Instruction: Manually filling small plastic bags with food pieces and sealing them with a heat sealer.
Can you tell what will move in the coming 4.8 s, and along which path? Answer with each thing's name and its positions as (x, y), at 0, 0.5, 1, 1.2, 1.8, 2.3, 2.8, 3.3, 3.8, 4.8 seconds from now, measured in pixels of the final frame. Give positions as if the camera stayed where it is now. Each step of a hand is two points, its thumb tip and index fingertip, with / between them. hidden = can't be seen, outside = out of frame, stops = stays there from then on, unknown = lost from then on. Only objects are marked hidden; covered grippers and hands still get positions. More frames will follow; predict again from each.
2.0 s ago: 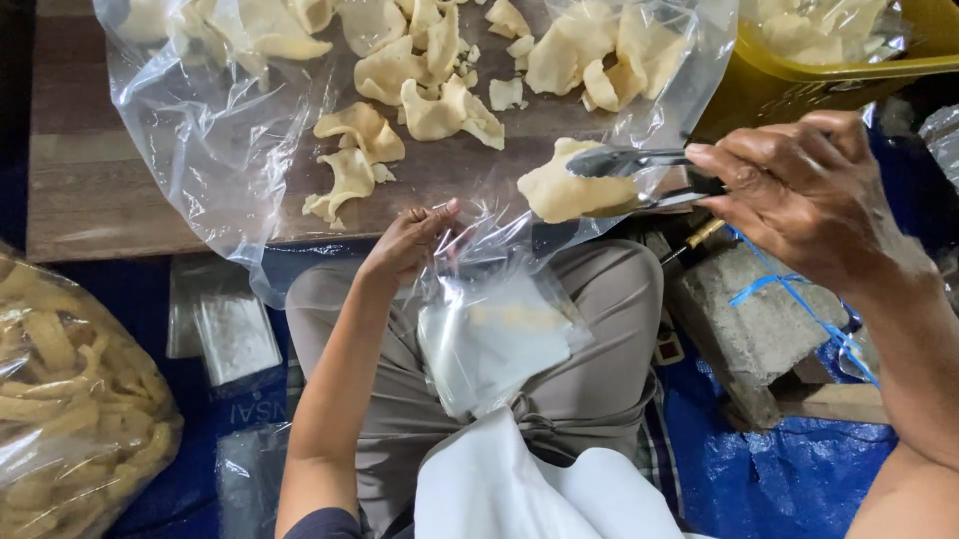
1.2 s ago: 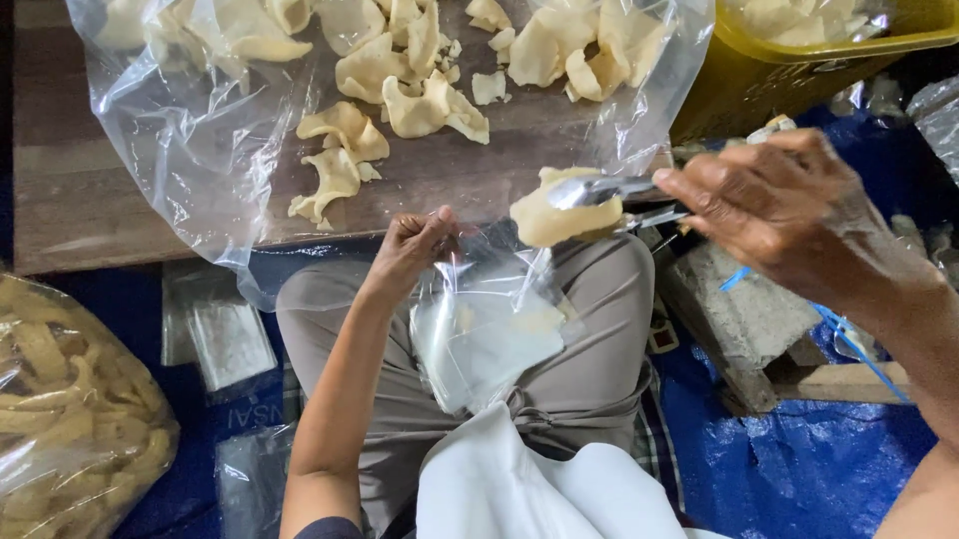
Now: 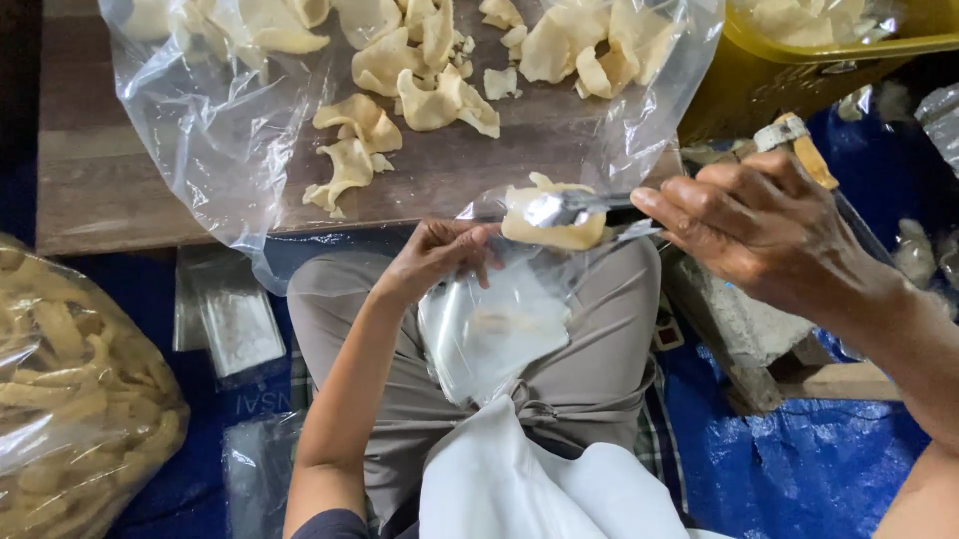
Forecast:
metal tongs: (611, 211) (600, 256) (625, 225) (595, 262) (560, 131) (565, 92) (591, 139) (623, 220) (639, 232) (593, 44)
small clear plastic bag: (502, 269) (503, 284) (521, 273) (520, 290) (477, 246) (439, 214) (494, 238) (491, 273) (502, 281) (482, 231)
pale yellow cracker: (551, 217) (546, 269) (535, 241) (528, 289) (455, 241) (419, 223) (473, 237) (477, 274) (486, 285) (456, 235)
flat whitish cracker: (478, 112) (478, 112) (478, 112) (478, 112) (478, 112) (504, 61) (498, 150) (499, 261) (516, 275) (502, 234)
left hand: (478, 236)/(500, 234) (472, 275)/(516, 274) (503, 267)/(523, 234) (527, 292)/(550, 259) (437, 233)/(458, 218) (423, 236)/(428, 216) (470, 271)/(474, 235) (451, 295)/(467, 284) (460, 291)/(503, 278) (460, 266)/(450, 208)
right hand: (681, 220)/(641, 193) (665, 256)/(631, 232) (695, 240)/(661, 198) (653, 266)/(615, 231) (574, 155)/(576, 115) (580, 113)/(585, 92) (658, 104)/(623, 113) (684, 199)/(666, 200) (707, 212)/(691, 214) (606, 70)/(619, 27)

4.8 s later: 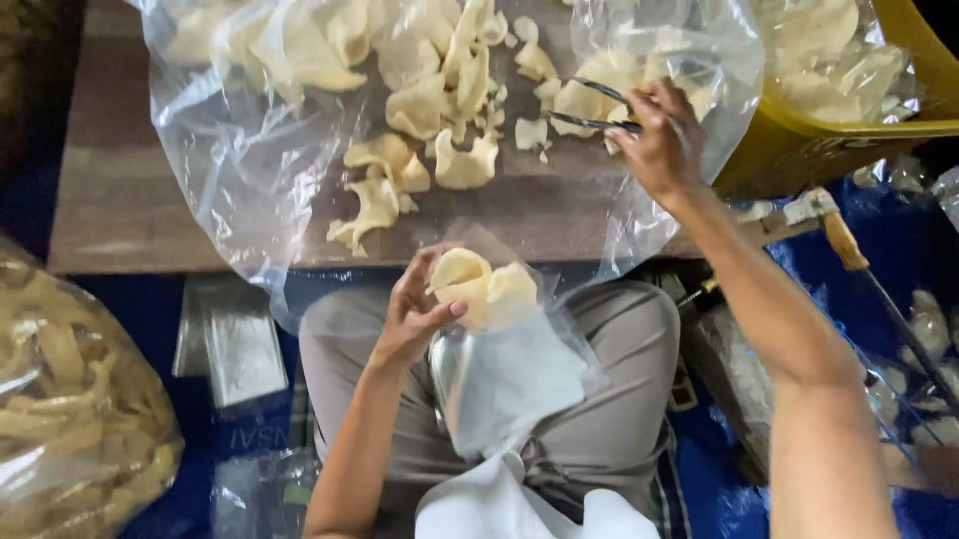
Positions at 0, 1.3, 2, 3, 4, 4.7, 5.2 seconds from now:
metal tongs: (599, 108) (597, 161) (625, 197) (522, 175) stops
small clear plastic bag: (487, 281) (473, 249) (499, 298) (503, 288) (606, 343) (776, 385) (847, 404)
pale yellow cracker: (462, 284) (458, 245) (479, 302) (483, 290) (583, 342) (755, 380) (817, 397)
flat whitish cracker: (509, 293) (492, 245) (517, 315) (517, 309) (694, 393) outside outside
left hand: (464, 316)/(457, 257) (479, 289)/(452, 234) (480, 309)/(467, 238) (496, 281)/(490, 240) (555, 276)/(565, 280) (747, 340)/(760, 323) (848, 333)/(813, 322)
right hand: (611, 130)/(624, 92) (631, 179)/(628, 140) (623, 214)/(620, 166) (522, 258)/(516, 258) (687, 312)/(671, 326) (826, 413)/(852, 399) (908, 429)/(912, 446)

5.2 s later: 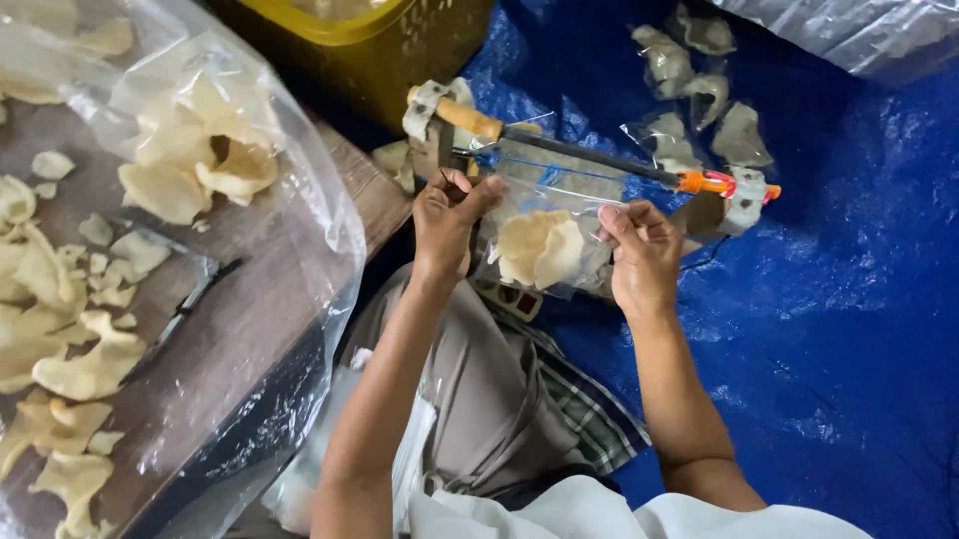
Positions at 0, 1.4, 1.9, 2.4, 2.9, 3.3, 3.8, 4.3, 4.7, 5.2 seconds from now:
small clear plastic bag: (547, 232) (569, 215) (484, 329) (382, 392) (352, 368) (204, 57) hidden hidden hidden hidden
small clear plastic bag: hidden hidden hidden hidden hidden hidden hidden (342, 386) (342, 392) (314, 383)
pale yellow cracker: (524, 247) (547, 226) (466, 343) (376, 401) (341, 386) hidden hidden hidden hidden hidden
flat whitish cracker: (560, 252) (589, 240) (502, 345) (422, 394) (375, 364) hidden hidden hidden hidden hidden
left hand: (496, 179)/(470, 192) (512, 162)/(483, 184) (466, 311)/(466, 303) (284, 389)/(294, 387) (321, 396)/(312, 366) (298, 424)/(302, 392) (249, 441)/(259, 420) (267, 445)/(282, 446) (327, 383)/(329, 386) (331, 386)/(329, 379)
right hand: (601, 208)/(613, 218) (634, 197)/(634, 201) (501, 297)/(506, 275) (408, 331)/(418, 337) (396, 414)/(372, 363) (250, 86)/(265, 84) (332, 345)/(341, 331) (352, 369)/(363, 365) (344, 384)/(344, 377) (329, 379)/(332, 376)

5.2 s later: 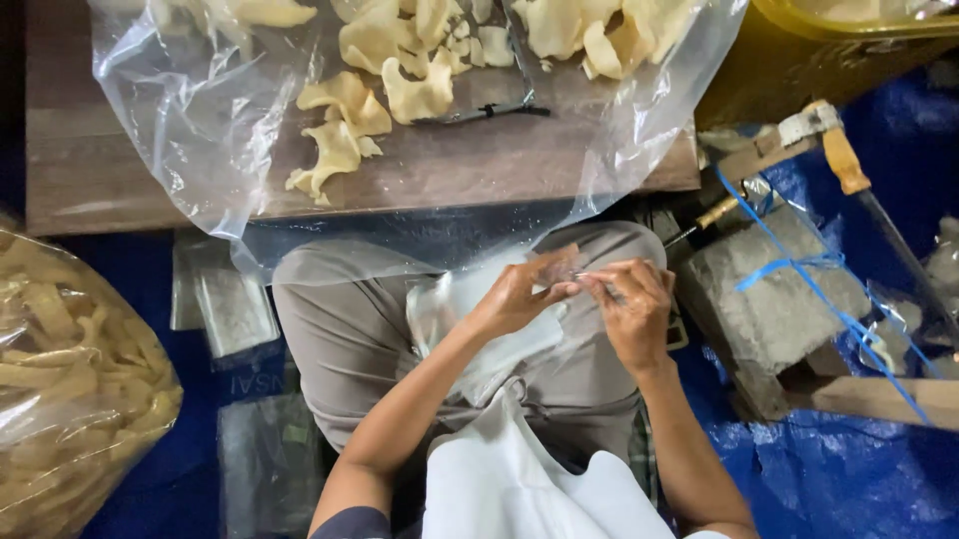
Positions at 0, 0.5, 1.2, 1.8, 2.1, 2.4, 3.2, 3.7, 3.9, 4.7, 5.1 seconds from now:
metal tongs: (509, 96) (509, 96) (509, 96) (510, 63) (563, 51) (699, 48) (633, 42) (507, 168) (495, 186) (498, 242) (481, 283)
small clear plastic bag: (562, 273) (549, 254) (450, 203) (432, 193) (442, 197) (450, 192) (450, 211) (454, 270) (457, 273) (467, 299) (495, 330)
curled yellow cracker: (614, 45) (614, 45) (614, 45) (614, 45) (614, 45) (614, 45) (580, 64) (496, 223) (488, 237) (510, 296) (506, 336)
left hand: (574, 286)/(570, 279) (525, 268)/(518, 268) (434, 225)/(434, 222) (399, 199)/(407, 197) (405, 209)/(414, 203) (413, 213)/(421, 199) (406, 209)/(430, 216) (423, 226)/(435, 247) (429, 230)/(451, 243) (408, 256)/(463, 273) (444, 302)/(492, 298)
right hand: (578, 279)/(584, 280) (561, 239)/(574, 245) (457, 170)/(471, 174) (494, 95)/(517, 82) (560, 66)/(591, 53) (704, 77)/(739, 34) (653, 51)/(662, 25) (553, 160)/(531, 145) (538, 166)/(513, 159) (550, 225)/(529, 207) (532, 253)/(496, 247)

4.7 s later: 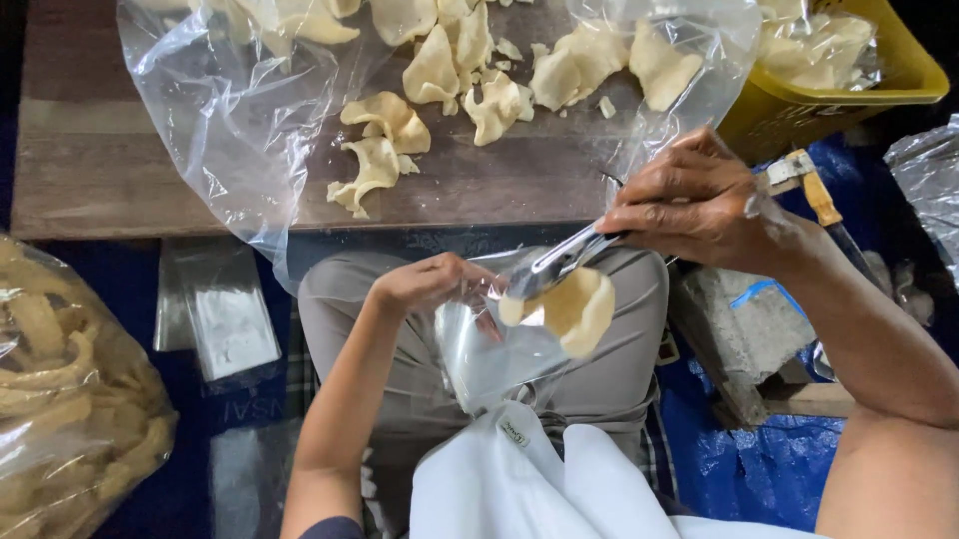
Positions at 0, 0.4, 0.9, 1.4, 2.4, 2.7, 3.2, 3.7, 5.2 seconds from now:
metal tongs: (569, 256) (557, 294) (570, 273) (596, 207) (630, 224) (608, 237) (587, 225) (427, 159) (552, 33)
small clear plastic bag: (509, 311) (535, 343) (570, 333) (558, 312) (542, 279) (542, 272) (515, 265) (477, 375) (450, 138)
curled yellow cracker: (566, 308) (564, 347) (576, 324) (560, 302) (535, 275) (532, 277) (501, 274) (485, 399) (447, 158)
broad pale cracker: (430, 70) (430, 70) (430, 70) (430, 70) (430, 70) (430, 70) (430, 70) (430, 70) (466, 1)
left hand: (457, 266)/(502, 286) (489, 313)/(528, 311) (539, 334)/(580, 290) (548, 308)/(561, 256) (522, 253)/(532, 227) (525, 254)/(543, 223) (485, 249)/(503, 219) (416, 313)/(461, 304) (470, 160)/(422, 127)
right hand: (619, 243)/(604, 224) (601, 268)/(572, 260) (615, 257)/(580, 244) (649, 190)/(620, 177) (663, 237)/(648, 208) (639, 244)/(626, 216) (607, 236)/(600, 201) (460, 178)/(442, 141) (559, 64)/(572, 30)

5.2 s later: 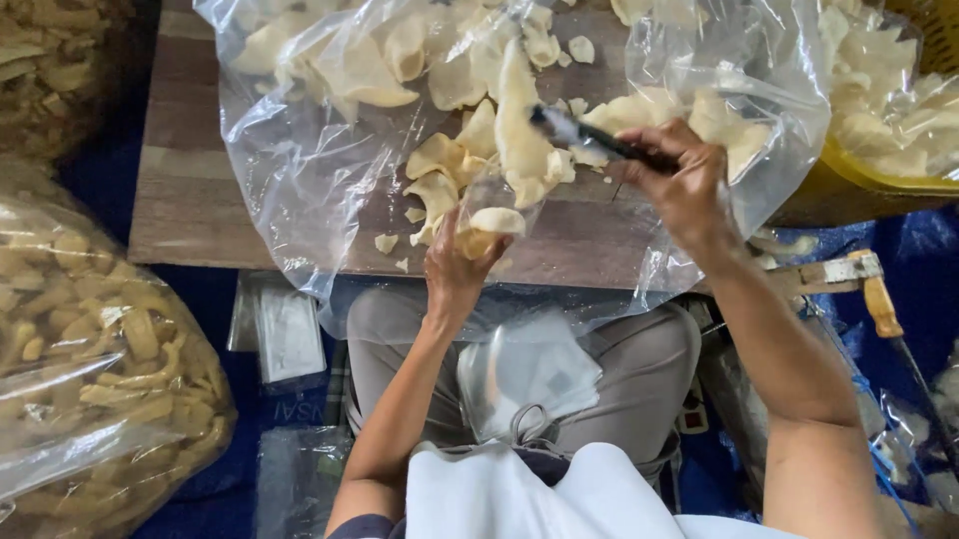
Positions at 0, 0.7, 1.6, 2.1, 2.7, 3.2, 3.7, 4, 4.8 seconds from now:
metal tongs: (602, 141) (621, 219) (730, 275) (680, 286) (617, 350) (572, 374) (643, 288) (628, 100) (643, 111)
small clear plastic bag: (494, 217) (527, 236) (562, 296) (564, 331) (543, 424) (514, 442) (528, 393) (538, 423) (510, 281)
curled yellow cracker: (490, 231) (524, 246) (557, 314) (555, 345) (524, 456) (510, 474) (521, 417) (542, 469) (524, 310)
broad pale cracker: (518, 123) (546, 207) (622, 292) (582, 302) (548, 413) (510, 425) (531, 396) (537, 426) (481, 254)
small whitish cracker: (656, 109) (656, 109) (656, 109) (656, 109) (656, 109) (656, 109) (656, 109) (631, 100) (567, 77)
left hand: (511, 241)/(469, 204) (537, 263)/(511, 202) (561, 323)/(561, 267) (565, 360)/(570, 283) (521, 401)/(543, 377) (479, 463)/(526, 401) (512, 420)/(517, 392) (512, 443)/(544, 403) (505, 301)/(503, 240)
right hand: (608, 165)/(625, 133) (627, 235)/(634, 198) (765, 300)/(745, 249) (725, 298)/(714, 263) (663, 337)/(651, 325) (618, 367)/(585, 347) (691, 299)/(672, 256) (626, 121)/(647, 84) (669, 136)/(668, 108)

